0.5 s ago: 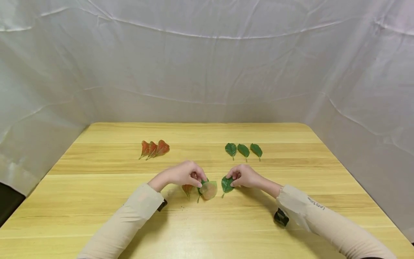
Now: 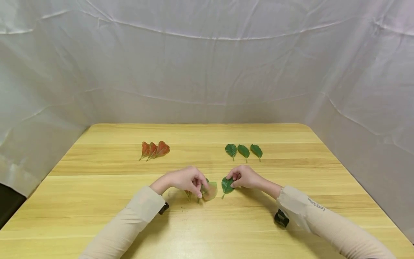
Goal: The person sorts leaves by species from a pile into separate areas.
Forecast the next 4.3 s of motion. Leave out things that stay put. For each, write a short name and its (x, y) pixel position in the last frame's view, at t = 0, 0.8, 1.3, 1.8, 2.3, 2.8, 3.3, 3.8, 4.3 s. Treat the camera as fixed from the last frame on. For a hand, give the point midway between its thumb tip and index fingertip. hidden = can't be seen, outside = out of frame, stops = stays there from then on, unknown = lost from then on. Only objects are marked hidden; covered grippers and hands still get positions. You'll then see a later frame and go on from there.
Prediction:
red leaf with pale underside: (210, 191) (210, 189) (210, 183) (205, 178) (202, 171) (193, 158) (183, 145) (176, 144) (172, 147)
left hand: (206, 193) (207, 195) (207, 185) (208, 176) (201, 167) (190, 156) (179, 150) (174, 151) (168, 153)

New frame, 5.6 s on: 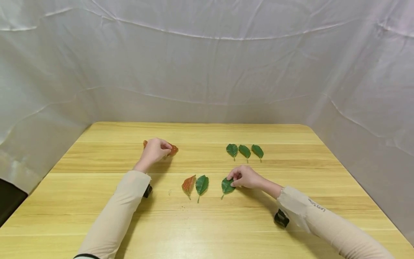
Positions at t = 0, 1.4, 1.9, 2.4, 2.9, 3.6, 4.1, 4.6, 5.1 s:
narrow green leaf: (202, 185) (202, 185) (202, 185) (202, 185) (202, 185) (202, 185) (202, 185) (206, 180) (223, 169)
left hand: (172, 150) (194, 173) (194, 182) (194, 186) stops
right hand: (231, 183) (231, 184) (231, 184) (231, 184) (229, 178) (210, 180) (206, 184) (210, 177) (227, 167)

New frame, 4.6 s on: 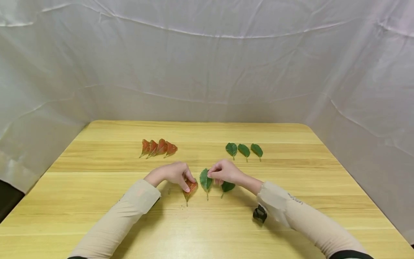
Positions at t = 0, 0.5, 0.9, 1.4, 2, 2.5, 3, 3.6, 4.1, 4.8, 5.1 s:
narrow green leaf: (206, 179) (223, 168) (235, 163) (240, 169) stops
right hand: (210, 176) (227, 167) (240, 162) (245, 165) (244, 167) (244, 163) (235, 169) (226, 182) (225, 187) stops

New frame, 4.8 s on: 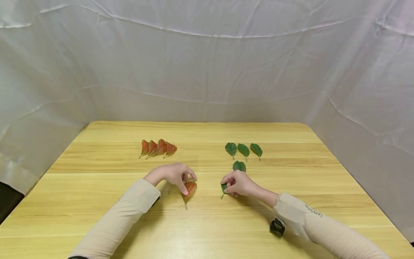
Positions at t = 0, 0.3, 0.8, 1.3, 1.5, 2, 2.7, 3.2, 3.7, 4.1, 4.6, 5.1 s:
red-orange veined leaf: (190, 190) (189, 190) (189, 190) (193, 189) (190, 190) (187, 189) (187, 170) (185, 158) (181, 147) stops
left hand: (193, 187) (194, 188) (193, 189) (198, 186) (191, 189) (179, 189) (187, 167) (185, 154) (182, 143) (183, 143) (183, 145) (182, 141)

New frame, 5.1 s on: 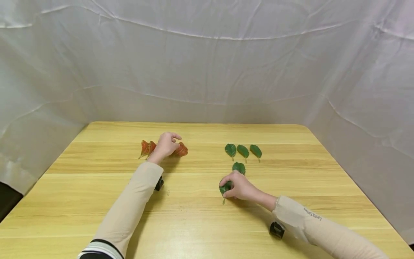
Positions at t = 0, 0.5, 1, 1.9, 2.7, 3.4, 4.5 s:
left hand: (181, 142) (185, 143) (191, 150) (199, 175) (201, 194) (198, 197) (198, 198)
right hand: (223, 192) (222, 192) (223, 191) (224, 185) (223, 187) (224, 189) (229, 184)

